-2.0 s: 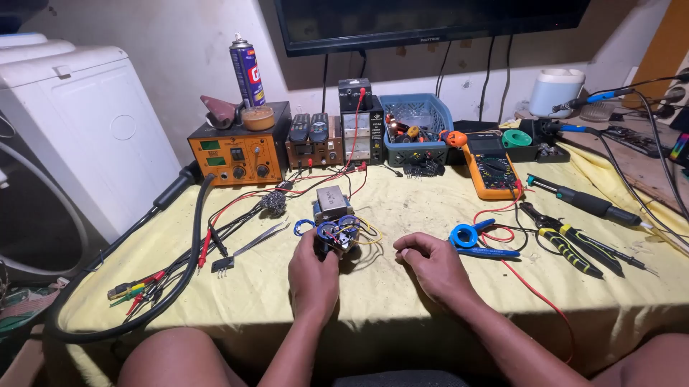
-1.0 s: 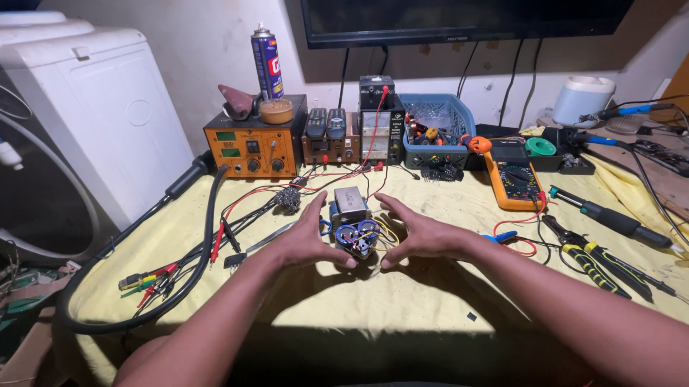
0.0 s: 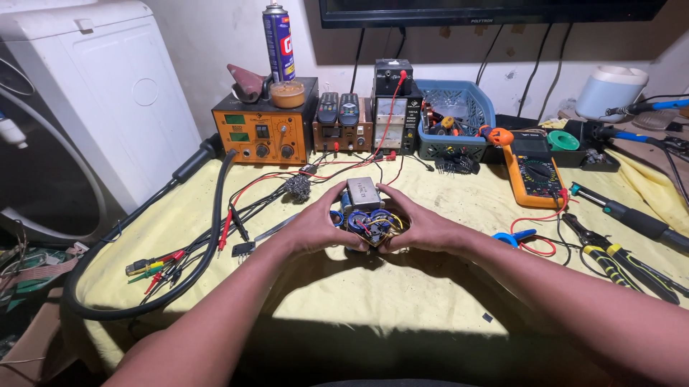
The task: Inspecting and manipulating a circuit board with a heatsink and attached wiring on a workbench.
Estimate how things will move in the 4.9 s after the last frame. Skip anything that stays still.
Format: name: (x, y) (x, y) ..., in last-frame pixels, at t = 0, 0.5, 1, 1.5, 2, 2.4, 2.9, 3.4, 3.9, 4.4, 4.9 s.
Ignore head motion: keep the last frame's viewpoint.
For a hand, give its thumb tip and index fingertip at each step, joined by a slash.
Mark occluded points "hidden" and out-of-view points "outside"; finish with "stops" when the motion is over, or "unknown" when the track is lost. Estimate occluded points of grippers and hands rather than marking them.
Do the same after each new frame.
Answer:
left hand: (371, 249)/(352, 183) (370, 248)/(350, 186) (354, 248)/(348, 217) (362, 240)/(352, 224) (361, 240)/(352, 226) (360, 241)/(352, 226) (359, 241)/(351, 223) (360, 241)/(351, 224) (361, 254)/(352, 231) (363, 261)/(358, 236) (362, 264)/(356, 238)
right hand: (378, 256)/(375, 185) (370, 253)/(377, 187) (370, 251)/(377, 187) (371, 248)/(378, 184) (375, 246)/(377, 188) (374, 247)/(377, 190) (374, 247)/(378, 189) (374, 247)/(377, 188) (396, 242)/(383, 197) (351, 206)/(373, 192) (357, 214)/(380, 192)

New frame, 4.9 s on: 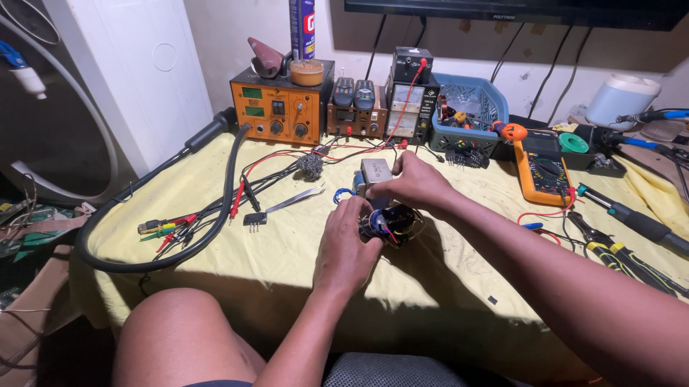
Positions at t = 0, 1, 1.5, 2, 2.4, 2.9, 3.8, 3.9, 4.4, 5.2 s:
left hand: (372, 243)/(369, 217) (371, 241)/(369, 217) (370, 240)/(366, 215) (370, 240)/(367, 216) (371, 239)/(367, 214) (374, 237)/(367, 215) (374, 239)/(373, 216) (374, 239)/(372, 217) (378, 241)/(375, 215) (386, 255)/(391, 224)
right hand: (370, 196)/(394, 176) (371, 195)/(375, 193) (366, 194)/(374, 198) (369, 194)/(375, 198) (367, 195)/(373, 199) (376, 195)/(383, 198) (385, 197)/(391, 200) (383, 193)/(389, 198) (442, 201)/(439, 196) (377, 198)/(383, 201)

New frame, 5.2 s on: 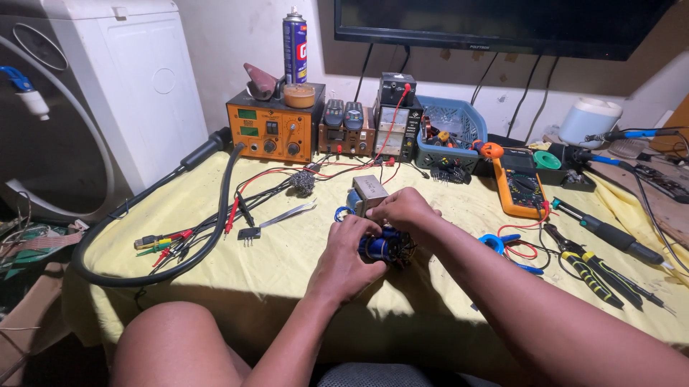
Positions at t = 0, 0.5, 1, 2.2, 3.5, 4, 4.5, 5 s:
circuit board assembly with transformer and wires: (376, 224) (376, 229) (376, 230) (382, 223) (378, 210) stops
small metal piece: hidden hidden hidden (435, 244) (426, 260) (428, 257) (430, 247) (518, 243)
left hand: (375, 267)/(380, 237) (360, 201)/(368, 188) (365, 204)/(369, 193) (380, 261)/(386, 230) (371, 234)/(362, 212) stops
right hand: (367, 213)/(373, 216) (366, 210)/(372, 215) (367, 210)/(371, 218) (444, 250)/(435, 242) (439, 263)/(433, 259) (441, 264)/(434, 259) (437, 248)/(439, 255) (531, 247)/(525, 252)

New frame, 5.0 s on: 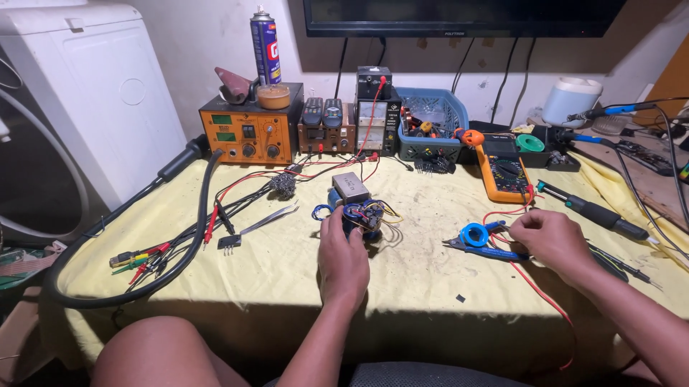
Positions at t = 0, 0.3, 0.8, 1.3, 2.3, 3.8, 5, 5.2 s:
right hand: (517, 233)/(511, 239) (523, 233)/(510, 234) (436, 245)/(420, 235) (381, 231)/(376, 220) (384, 235)/(378, 220) stops

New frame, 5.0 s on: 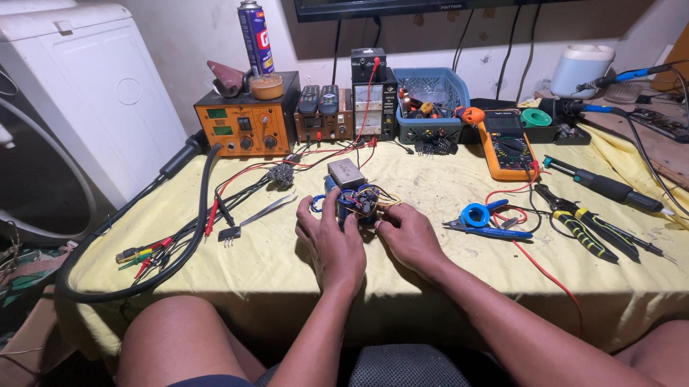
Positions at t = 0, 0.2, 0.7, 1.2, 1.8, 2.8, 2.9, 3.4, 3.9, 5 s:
left hand: (350, 220)/(339, 192) (350, 220)/(337, 194) (348, 221)/(337, 193) (347, 218)/(313, 185) (348, 220)/(322, 191) (350, 220)/(336, 200) (350, 220)/(335, 199) (350, 220)/(339, 199) stops
right hand: (382, 223)/(375, 207) (381, 223)/(375, 206) (382, 225)/(375, 208) (381, 225)/(375, 207) (381, 225)/(376, 209) (383, 226)/(378, 211) (383, 226)/(378, 211) (460, 206)/(449, 187) (516, 226)/(507, 224) (640, 279)/(678, 293)

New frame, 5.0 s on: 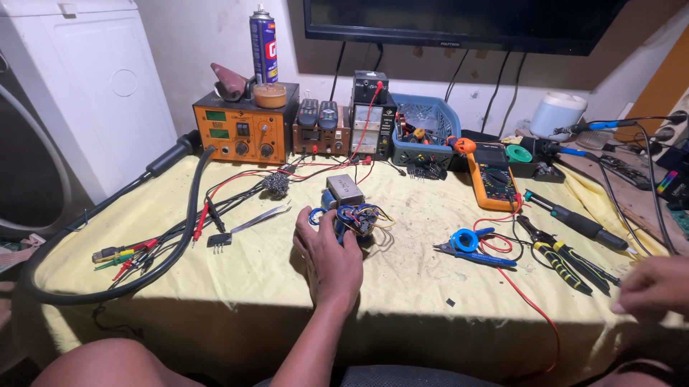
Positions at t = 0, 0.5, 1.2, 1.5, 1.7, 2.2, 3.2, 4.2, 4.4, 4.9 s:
circuit board assembly with transformer and wires: (352, 210) (349, 210) (354, 210) (353, 210) (352, 209) (352, 206) (365, 163) (368, 164) (366, 163) (367, 169)
blue cutters with blue solder spool: (470, 248) (463, 245) (480, 232) (480, 232) (480, 232) (480, 232) (480, 232) (480, 232) (480, 232) hidden
left hand: (347, 233)/(336, 216) (346, 234)/(336, 219) (351, 236)/(322, 198) (350, 240)/(321, 194) (356, 237)/(323, 195) (352, 236)/(325, 192) (361, 183)/(346, 150) (362, 183)/(352, 149) (365, 183)/(351, 147) (360, 192)/(338, 153)
right hand: (608, 308)/(641, 323) (457, 254)/(441, 235) (371, 241)/(367, 196) (367, 248)/(357, 195) (368, 244)/(357, 193) (364, 244)/(348, 187) (375, 193)/(371, 152) (371, 189)/(374, 153) (368, 190)/(374, 153) (384, 206)/(394, 158)

